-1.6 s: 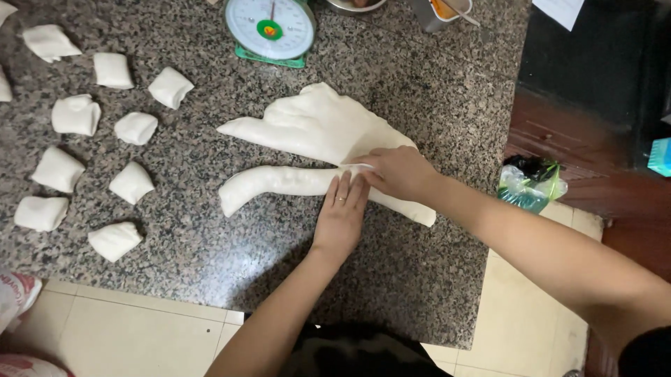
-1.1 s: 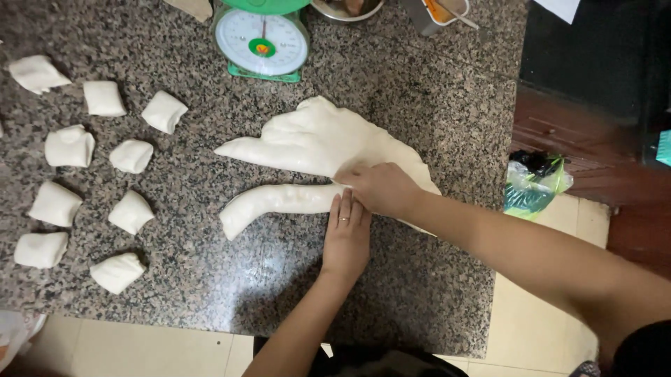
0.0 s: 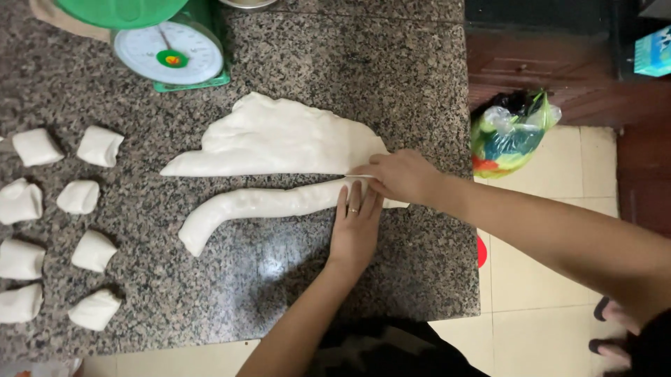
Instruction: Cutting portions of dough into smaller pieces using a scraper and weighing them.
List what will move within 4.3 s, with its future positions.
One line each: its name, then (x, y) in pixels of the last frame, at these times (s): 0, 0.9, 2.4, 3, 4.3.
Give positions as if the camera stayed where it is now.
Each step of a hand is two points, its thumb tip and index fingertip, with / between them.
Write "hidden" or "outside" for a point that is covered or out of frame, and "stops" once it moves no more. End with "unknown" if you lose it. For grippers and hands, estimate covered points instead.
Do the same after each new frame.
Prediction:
white plastic dough scraper: (362, 177) (411, 172) (333, 127) (340, 133) (203, 309)
long dough strip: (291, 201) (288, 195) (338, 211) (337, 257) (374, 245)
left hand: (373, 222)/(377, 189) (365, 229)/(376, 195) (216, 282)/(226, 244) (219, 306)/(208, 257) (252, 288)/(245, 253)
right hand: (370, 185)/(352, 173) (409, 181)/(392, 169) (415, 236)/(401, 212) (366, 139)/(381, 119) (253, 282)/(271, 258)

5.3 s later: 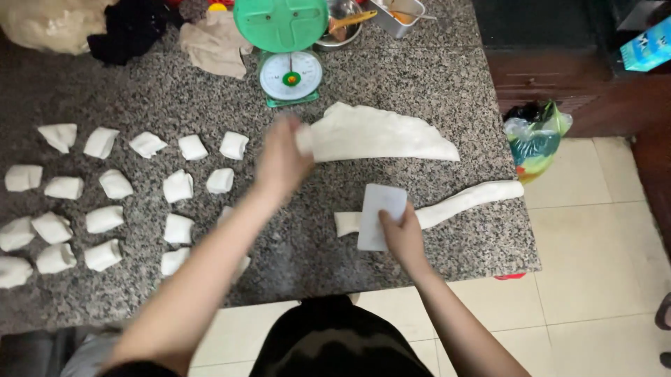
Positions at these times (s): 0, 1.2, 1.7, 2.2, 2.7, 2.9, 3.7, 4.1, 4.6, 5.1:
white plastic dough scraper: (382, 215) (363, 207) (339, 213) (308, 213) (307, 191) (312, 196) (349, 206) (365, 203) (359, 196) (355, 170)
long dough strip: (435, 214) (435, 214) (435, 214) (435, 214) (435, 214) (435, 214) (435, 214) (435, 214) (432, 200) (424, 172)
small dough piece: (304, 139) (268, 38) (307, 214) (294, 209) (280, 203) (249, 126) (258, 132) stops
left hand: (310, 157)/(296, 126) (274, 59)/(265, 10) (303, 210)/(291, 217) (311, 233)/(310, 213) (290, 217)/(281, 187) (266, 145)/(248, 117) (267, 137)/(256, 123) (310, 193)/(309, 172) (342, 231)/(347, 192) (346, 222)/(341, 199)
right hand: (380, 213)/(389, 200) (373, 207)/(376, 199) (348, 212)/(358, 191) (321, 218)/(335, 195) (319, 204)/(333, 181) (321, 205)/(338, 184) (356, 211)/(369, 199) (372, 215)/(387, 199) (364, 211)/(375, 194) (356, 190)/(371, 169)

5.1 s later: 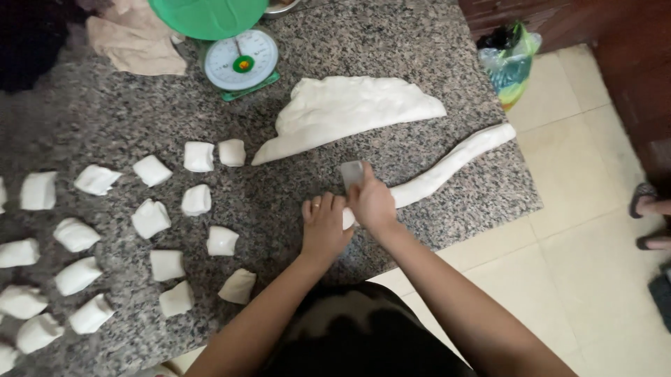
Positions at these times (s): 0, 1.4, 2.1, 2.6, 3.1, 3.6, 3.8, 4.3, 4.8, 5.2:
white plastic dough scraper: (352, 176) (347, 173) (322, 193) (321, 199) (353, 190) (356, 188) (357, 186) (355, 185) (357, 186) (388, 193)
small dough piece: (347, 218) (228, 22) (303, 228) (319, 229) (232, 41) (228, 3) (232, 4) (244, 49) (245, 170) (233, 164)
left hand: (350, 225)/(341, 201) (239, 31)/outside (311, 243)/(313, 220) (330, 238)/(325, 217) (255, 56)/(226, 21) outside outside (261, 65)/(242, 42) (252, 179)/(232, 159) (266, 185)/(256, 171)
right hand: (354, 188)/(366, 163) (351, 184)/(359, 160) (330, 202)/(335, 179) (329, 210)/(329, 184) (352, 188)/(363, 170) (356, 186)/(372, 174) (356, 186)/(373, 169) (355, 186)/(374, 169) (356, 186)/(373, 167) (384, 190)/(401, 176)

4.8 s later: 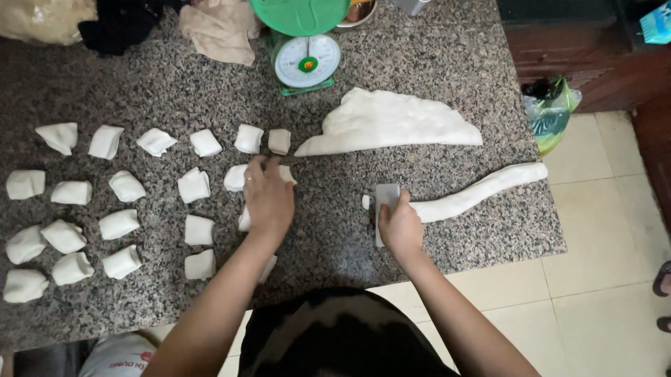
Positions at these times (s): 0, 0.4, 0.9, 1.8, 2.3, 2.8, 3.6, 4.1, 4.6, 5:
white plastic dough scraper: (386, 207) (417, 218) (415, 213) (405, 185) (406, 183) (405, 185) (404, 186) (458, 215) (439, 194) (429, 182)
small dough piece: hidden hidden hidden (342, 75) (292, 25) (289, 23) (298, 212) (293, 213) stops
tiny dough scrap: (366, 201) (366, 201) (392, 199) hidden hidden hidden hidden hidden hidden hidden
left hand: (289, 184)/(274, 163) (302, 192)/(294, 177) (392, 231)/(397, 203) (351, 95)/(333, 53) (294, 45)/outside (296, 25)/outside (302, 230)/(294, 196) (397, 229)/(403, 200) (422, 226)/(421, 199) (360, 110)/(352, 65)
right hand: (386, 207)/(404, 191) (415, 215)/(431, 204) (415, 215)/(431, 197) (407, 197)/(415, 176) (409, 196)/(417, 176) (407, 197)/(417, 178) (407, 199)/(415, 180) (459, 211)/(472, 194) (440, 202)/(443, 186) (432, 194)/(442, 172)

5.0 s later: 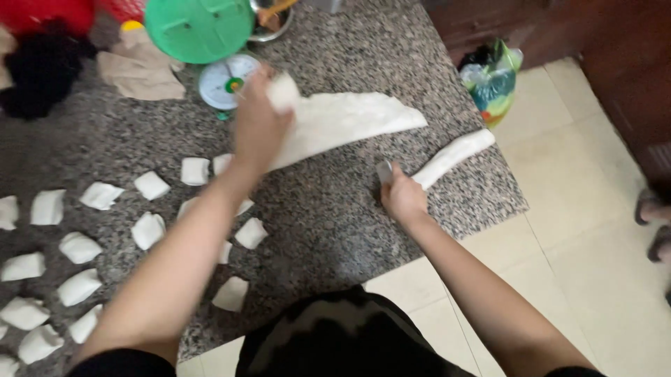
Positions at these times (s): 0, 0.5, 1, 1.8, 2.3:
white plastic dough scraper: (384, 173) (385, 172) (384, 174) (382, 177) (358, 196)
small dough piece: (282, 92) (204, 47) (205, 46) (271, 263) (267, 265)
left hand: (291, 116)/(269, 74) (209, 58)/outside (217, 58)/(167, 3) (279, 280)/(268, 244) (258, 333)/(238, 315)
right hand: (388, 185)/(395, 160) (387, 184)/(397, 159) (386, 184)/(396, 160) (383, 187)/(392, 165) (361, 195)/(372, 175)

